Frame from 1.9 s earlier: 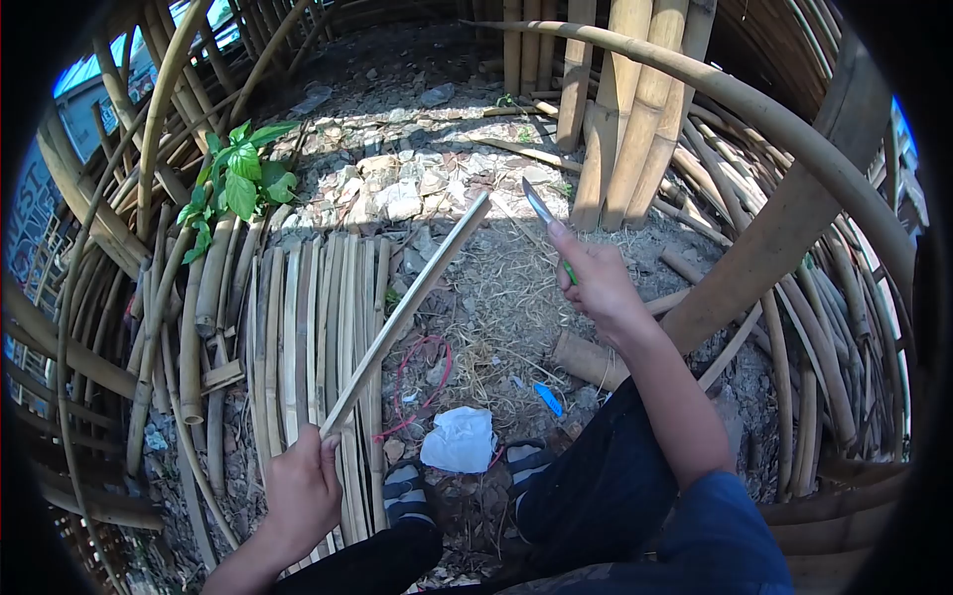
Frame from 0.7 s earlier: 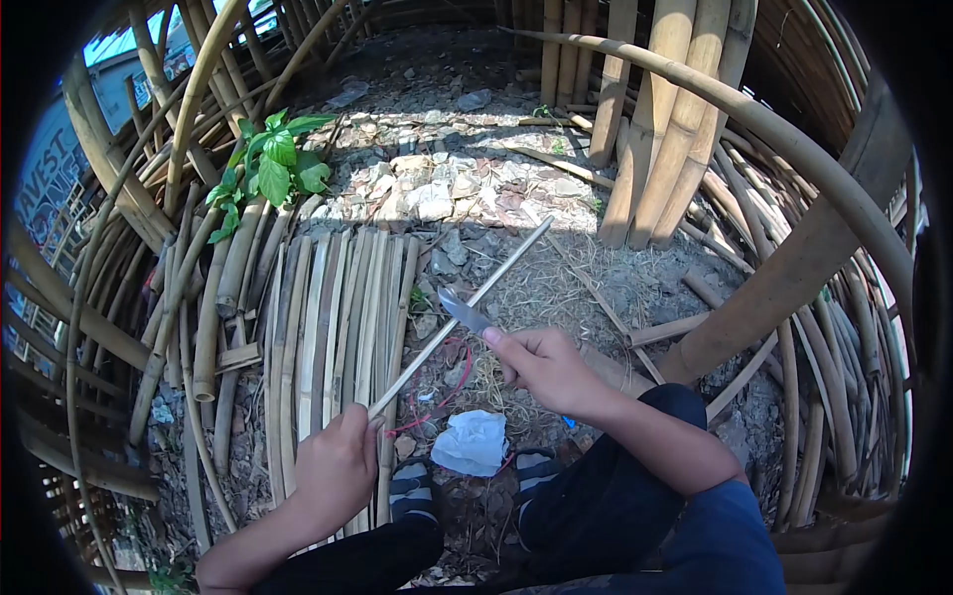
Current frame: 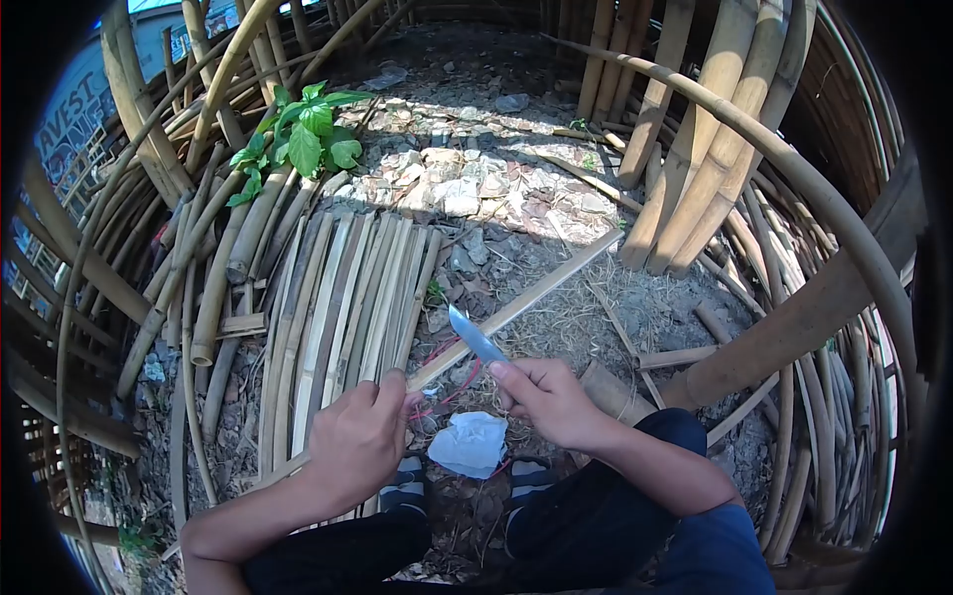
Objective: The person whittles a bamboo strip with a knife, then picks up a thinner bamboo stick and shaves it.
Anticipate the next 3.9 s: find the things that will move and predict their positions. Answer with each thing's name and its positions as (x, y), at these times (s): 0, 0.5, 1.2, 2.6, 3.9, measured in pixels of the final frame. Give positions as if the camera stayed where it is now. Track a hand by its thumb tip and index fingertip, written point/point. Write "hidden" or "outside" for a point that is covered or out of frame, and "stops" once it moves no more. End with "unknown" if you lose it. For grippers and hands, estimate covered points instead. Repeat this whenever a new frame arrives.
flat bamboo strip: (465, 347) (458, 344) (456, 346) (466, 337) (480, 330)
green-handled knife: (496, 358) (507, 335) (494, 362) (565, 298) (564, 312)
left hand: (406, 398)/(399, 387) (402, 397)/(396, 382) (395, 400)/(389, 389) (391, 403)/(382, 403) (395, 406)/(389, 398)
right hand: (496, 367)/(506, 408) (514, 345)/(523, 387) (494, 367)/(505, 405) (571, 298)/(579, 343) (565, 321)/(568, 370)

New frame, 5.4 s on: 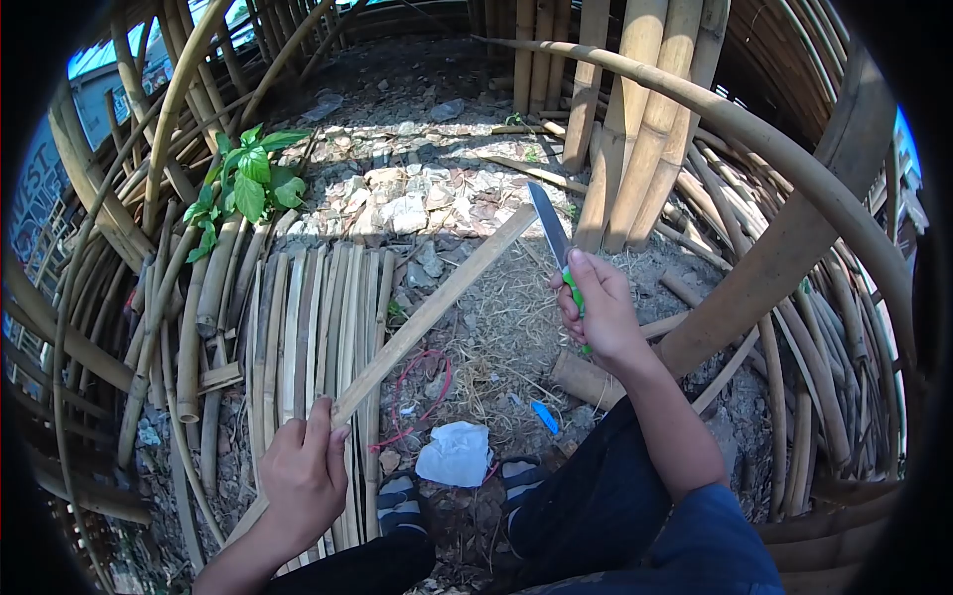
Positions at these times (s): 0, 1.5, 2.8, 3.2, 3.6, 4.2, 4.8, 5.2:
flat bamboo strip: (402, 342) (397, 354) (410, 377) (397, 372) (397, 369) (397, 377) (399, 375) (404, 384)
green-handled knife: (564, 265) (473, 335) (412, 403) (437, 357) (409, 399) (408, 403) (427, 382) (444, 361)
left hand: (332, 431)/(325, 398) (355, 418)/(371, 437) (372, 418)/(375, 452) (357, 418)/(361, 452) (359, 413)/(362, 446) (359, 422)/(362, 452) (357, 424)/(360, 452) (361, 434)/(360, 459)
right hand: (576, 252)/(555, 286) (469, 351)/(459, 358) (417, 398)/(456, 447) (445, 352)/(468, 408) (413, 398)/(453, 440) (412, 400)/(451, 443) (431, 377)/(469, 420) (447, 356)/(482, 404)

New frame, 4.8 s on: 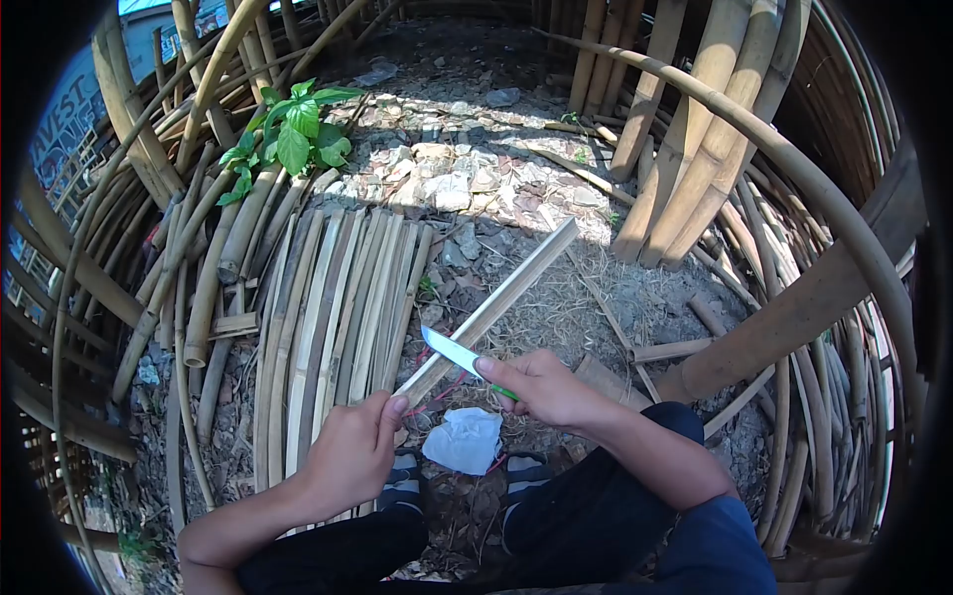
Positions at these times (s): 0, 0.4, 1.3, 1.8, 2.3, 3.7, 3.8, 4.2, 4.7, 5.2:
green-handled knife: (476, 364) (497, 346) (490, 348) (506, 333) (523, 319) (530, 322) (540, 310) (626, 255) (545, 312) (551, 299)
left hand: (399, 398)/(393, 427) (400, 409)/(390, 434) (396, 414)/(385, 436) (395, 414)/(384, 438) (394, 414)/(385, 439) (390, 418)/(379, 449) (389, 418)/(379, 449) (389, 417)/(380, 452) (400, 411)/(387, 438) (397, 415)/(380, 442)
right hand: (483, 359)/(511, 409) (503, 340)/(527, 395) (506, 337)/(530, 390) (514, 331)/(535, 378) (530, 316)/(550, 363) (540, 315)/(558, 368) (544, 308)/(561, 360) (629, 253)/(622, 303) (551, 309)/(560, 361) (558, 298)/(568, 347)

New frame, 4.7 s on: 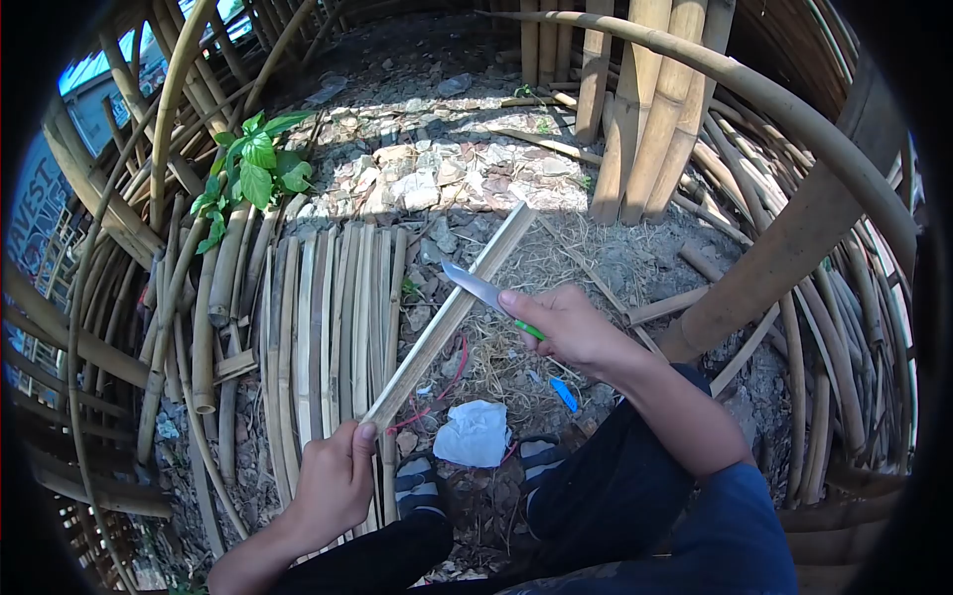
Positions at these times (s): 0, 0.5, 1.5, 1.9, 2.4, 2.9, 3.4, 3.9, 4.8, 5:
flat bamboo strip: (426, 351) (422, 354) (419, 342) (429, 348) (428, 356) (407, 357) (415, 364) (415, 366) stops
green-handled knife: (499, 299) (507, 283) (484, 318) (422, 401) (429, 399) (444, 361) (450, 363) (502, 291) (598, 218) (510, 291)
left hand: (368, 425)/(367, 452) (367, 429)/(362, 457) (364, 408)/(377, 447) (377, 399)/(394, 443) (376, 403)/(392, 447) (363, 397)/(378, 440) (365, 406)/(379, 452) (359, 414)/(372, 462) (342, 428)/(362, 472) (349, 431)/(365, 480)
right hand: (503, 296)/(527, 347) (512, 282)/(535, 329) (486, 323)/(487, 358) (423, 402)/(448, 438) (434, 394)/(463, 440) (449, 354)/(471, 399) (453, 355)/(474, 399) (509, 287)/(519, 334) (602, 213)/(597, 257) (517, 287)/(529, 340)

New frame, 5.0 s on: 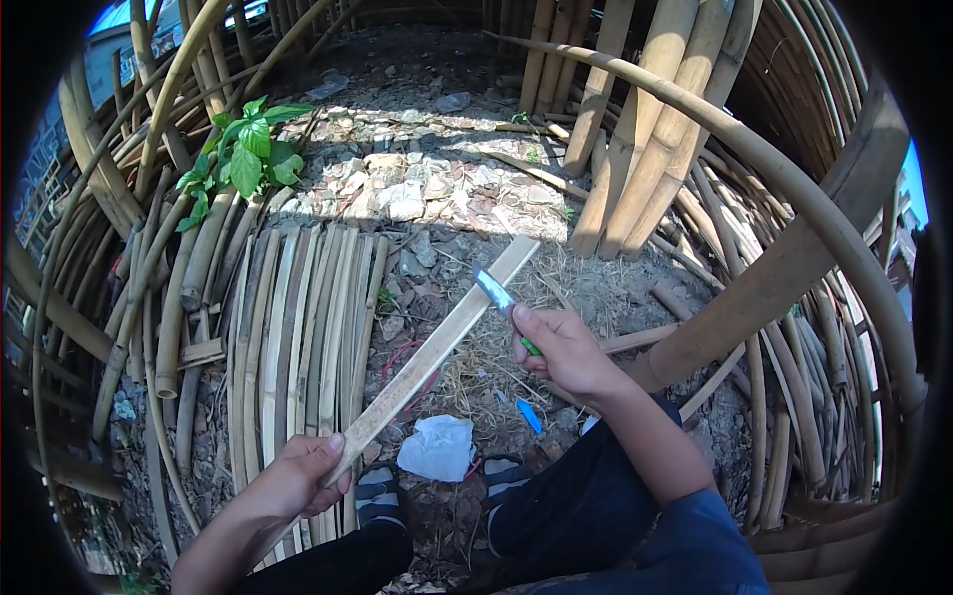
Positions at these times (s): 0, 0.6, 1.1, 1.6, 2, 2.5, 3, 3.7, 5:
flat bamboo strip: (410, 378) (417, 381) (398, 384) (397, 338) (402, 268) (467, 221) (466, 272) (493, 301) (466, 326)
green-handled knife: (509, 308) (507, 313) (630, 243) (576, 272) (597, 258) (644, 241) (504, 352) (503, 357) (583, 269)
left hand: (337, 430)/(348, 482) (349, 431)/(344, 496) (329, 437)/(325, 503) (338, 427)/(348, 481) (359, 407)/(365, 393) (425, 314)/(390, 323) (419, 354)/(392, 366) (444, 383)/(408, 399) (409, 403)/(383, 430)
right hand: (518, 305)/(522, 356) (518, 304)/(521, 347) (636, 239)/(624, 278) (588, 272)/(573, 320) (604, 258)/(584, 302) (650, 232)/(617, 245) (498, 349)/(494, 405) (508, 359)/(518, 405) (592, 269)/(588, 337)

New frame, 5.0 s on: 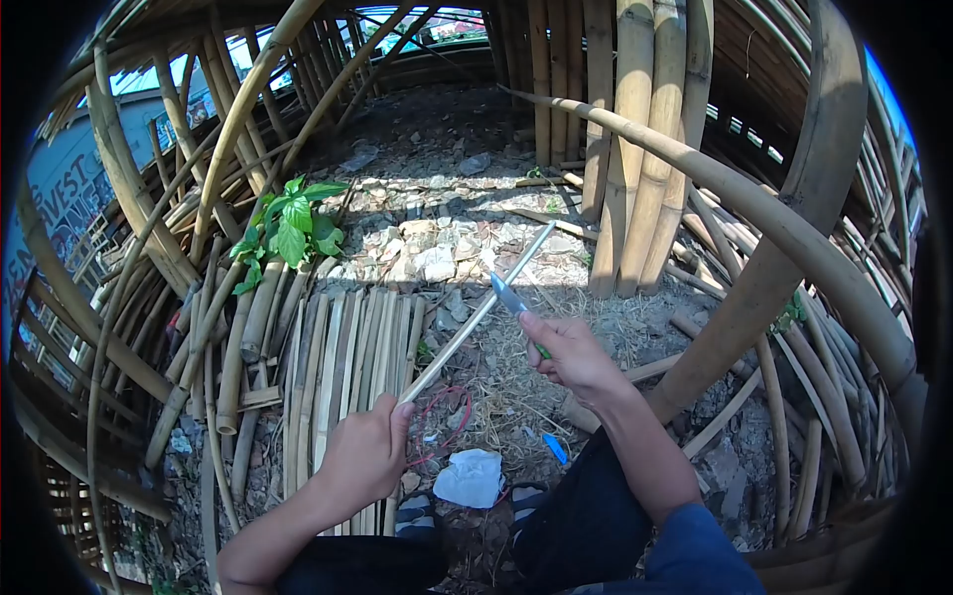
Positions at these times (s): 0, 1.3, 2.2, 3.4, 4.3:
flat bamboo strip: (444, 357) (435, 357) (431, 376) (438, 376) (438, 371)
green-handled knife: (521, 312) (530, 321) (530, 308) (563, 293) (589, 277)
left hand: (405, 405)/(392, 427) (395, 408)/(385, 426) (391, 421)/(381, 440) (386, 432)/(374, 442) (389, 432)/(372, 441)
right hand: (525, 311)/(533, 361) (546, 315)/(536, 362) (528, 315)/(537, 359) (564, 292)/(570, 341) (597, 270)/(592, 315)

